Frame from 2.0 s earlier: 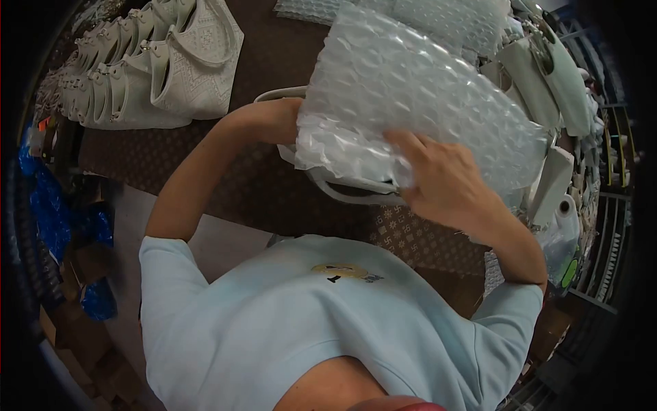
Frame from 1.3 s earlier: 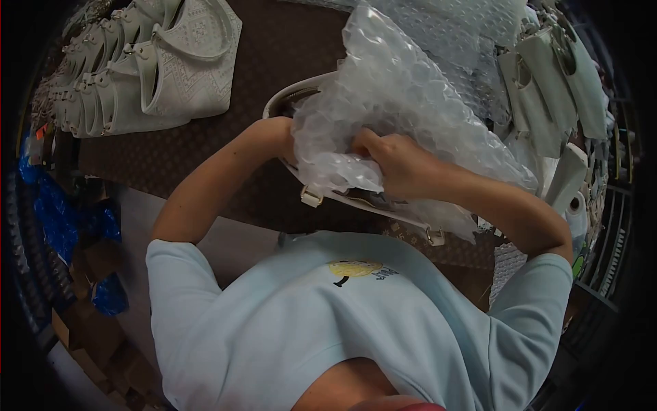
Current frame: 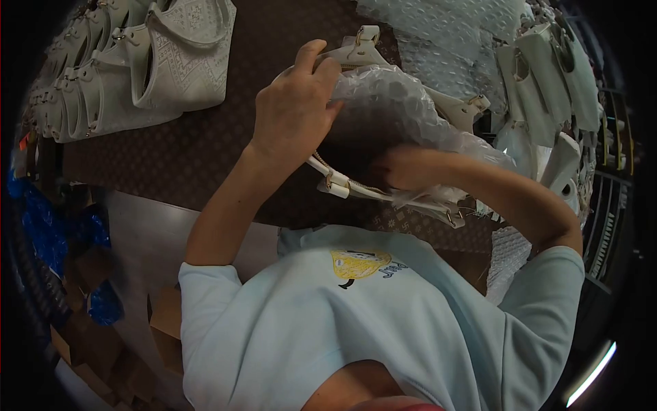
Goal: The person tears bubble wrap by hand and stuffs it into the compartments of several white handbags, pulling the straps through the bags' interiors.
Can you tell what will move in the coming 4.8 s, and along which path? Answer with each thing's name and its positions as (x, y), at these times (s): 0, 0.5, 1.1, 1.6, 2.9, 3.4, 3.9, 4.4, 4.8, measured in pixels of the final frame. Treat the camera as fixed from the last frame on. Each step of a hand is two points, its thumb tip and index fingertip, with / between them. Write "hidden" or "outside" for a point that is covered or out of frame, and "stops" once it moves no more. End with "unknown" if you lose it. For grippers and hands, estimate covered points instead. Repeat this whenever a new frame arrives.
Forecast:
white handbag with gold buckles: (380, 139) (396, 135) (404, 138) (403, 138) (400, 152) (400, 155) (436, 146) (414, 158) (415, 155)
clear bubble wrap sheet: (390, 118) (394, 121) (390, 129) (389, 129) (375, 162) (392, 177) (439, 153) (431, 157) (415, 143)
left hand: (335, 105)/(330, 76) (329, 98)/(335, 78) (349, 105)/(358, 84) (352, 117)/(357, 97) (342, 92)/(355, 100) (348, 110)/(353, 100) (375, 120)/(372, 102) (456, 179)/(450, 179) (461, 172)/(459, 172)
right hand: (382, 178)/(373, 173) (389, 182)/(382, 174) (379, 182)/(380, 179) (321, 151)/(309, 154) (370, 140)/(355, 119) (343, 133)/(338, 126) (514, 150)/(522, 132) (492, 163)/(481, 141) (490, 150)/(480, 133)

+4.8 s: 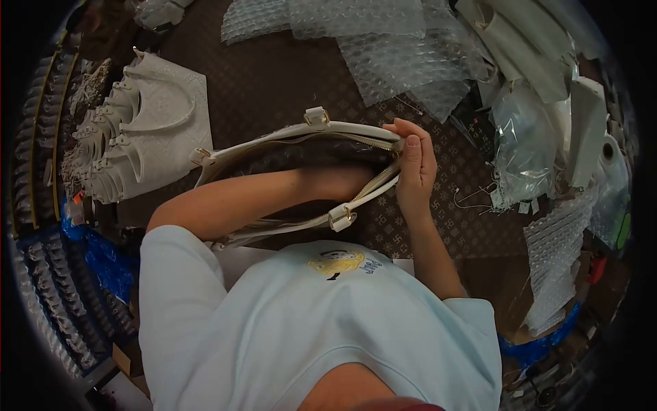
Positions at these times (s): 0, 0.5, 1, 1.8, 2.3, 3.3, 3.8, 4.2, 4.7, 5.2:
white handbag with gold buckles: (303, 177) (286, 188) (304, 194) (287, 186) (260, 215) (322, 175) (330, 172) (330, 171) (329, 177) (330, 179)
clear bubble wrap sheet: (303, 164) (307, 176) (322, 183) (264, 199) hidden hidden hidden hidden hidden hidden
left hand: (391, 175)/(399, 174) (301, 190)/(304, 170) (320, 203)/(329, 195) (267, 239)/(258, 221) (187, 244)/(250, 194) (289, 229)/(280, 219) (294, 222)/(294, 211) (295, 215)/(292, 208) (290, 218)/(288, 212) (290, 218)/(291, 212)
right hand: (413, 137)/(396, 121) (415, 145)/(397, 132) (422, 161)/(409, 149) (302, 263)/(290, 250) unknown

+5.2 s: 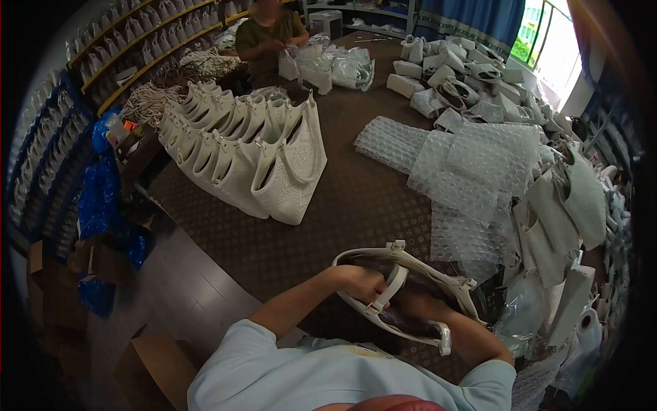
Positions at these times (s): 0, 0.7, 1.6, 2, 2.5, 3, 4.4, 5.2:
clear bubble wrap sheet: hidden hidden hidden hidden (411, 293) (412, 295) (395, 296) (402, 301)
left hand: (385, 306)/(377, 303) (383, 306)/(380, 303) (387, 309)/(374, 303) (385, 302)/(371, 299) (394, 277)/(388, 275) (373, 330)/(401, 294) (367, 323)/(366, 306) (378, 322)/(373, 305)
right hand: (392, 302)/(391, 301) (397, 305)/(392, 302) (397, 305)/(391, 300) (410, 307)/(405, 303) (440, 367)/(440, 305) (439, 343)/(437, 314) (407, 297)/(409, 298) (416, 299)/(416, 296)

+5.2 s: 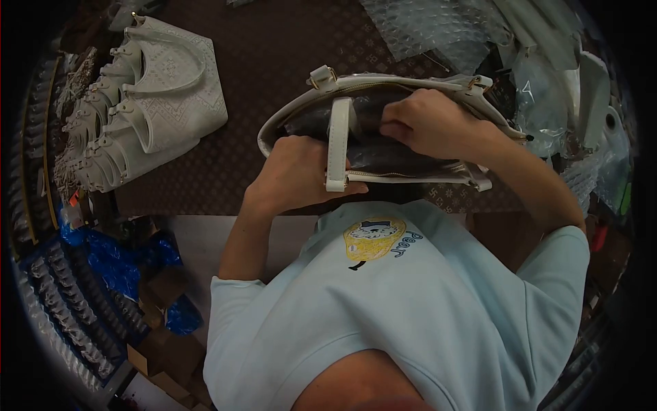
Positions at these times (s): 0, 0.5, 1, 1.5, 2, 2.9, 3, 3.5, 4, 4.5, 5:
white handbag with gold buckles: (385, 132) (383, 137) (405, 127) (408, 121) (402, 115) (377, 129) (377, 129) (383, 130) (389, 133) (384, 123) (380, 132)
clear bubble wrap sheet: (375, 144) (373, 119) (393, 116) (399, 113) (383, 105) (369, 131) (369, 132) (374, 134) (383, 134) (364, 113) hidden
left hand: (358, 190)/(339, 170) (358, 209)/(346, 182) (372, 192)/(374, 151) (370, 171)/(374, 136) (369, 170)/(365, 140) (339, 158)/(328, 147) (347, 162)/(329, 151) (354, 144)/(338, 134) (354, 144)/(337, 146) (350, 137)/(338, 137) (334, 144)/(331, 143)
right hand: (394, 132)/(394, 126) (361, 149)/(355, 141) (385, 117)/(381, 106) (456, 142)/(454, 131) (389, 134)/(393, 127) (407, 136)/(401, 118) (409, 138)/(404, 126) (413, 160)/(409, 154) (427, 28)/(412, 55) (401, 188)/(361, 167) (381, 129)/(377, 124)

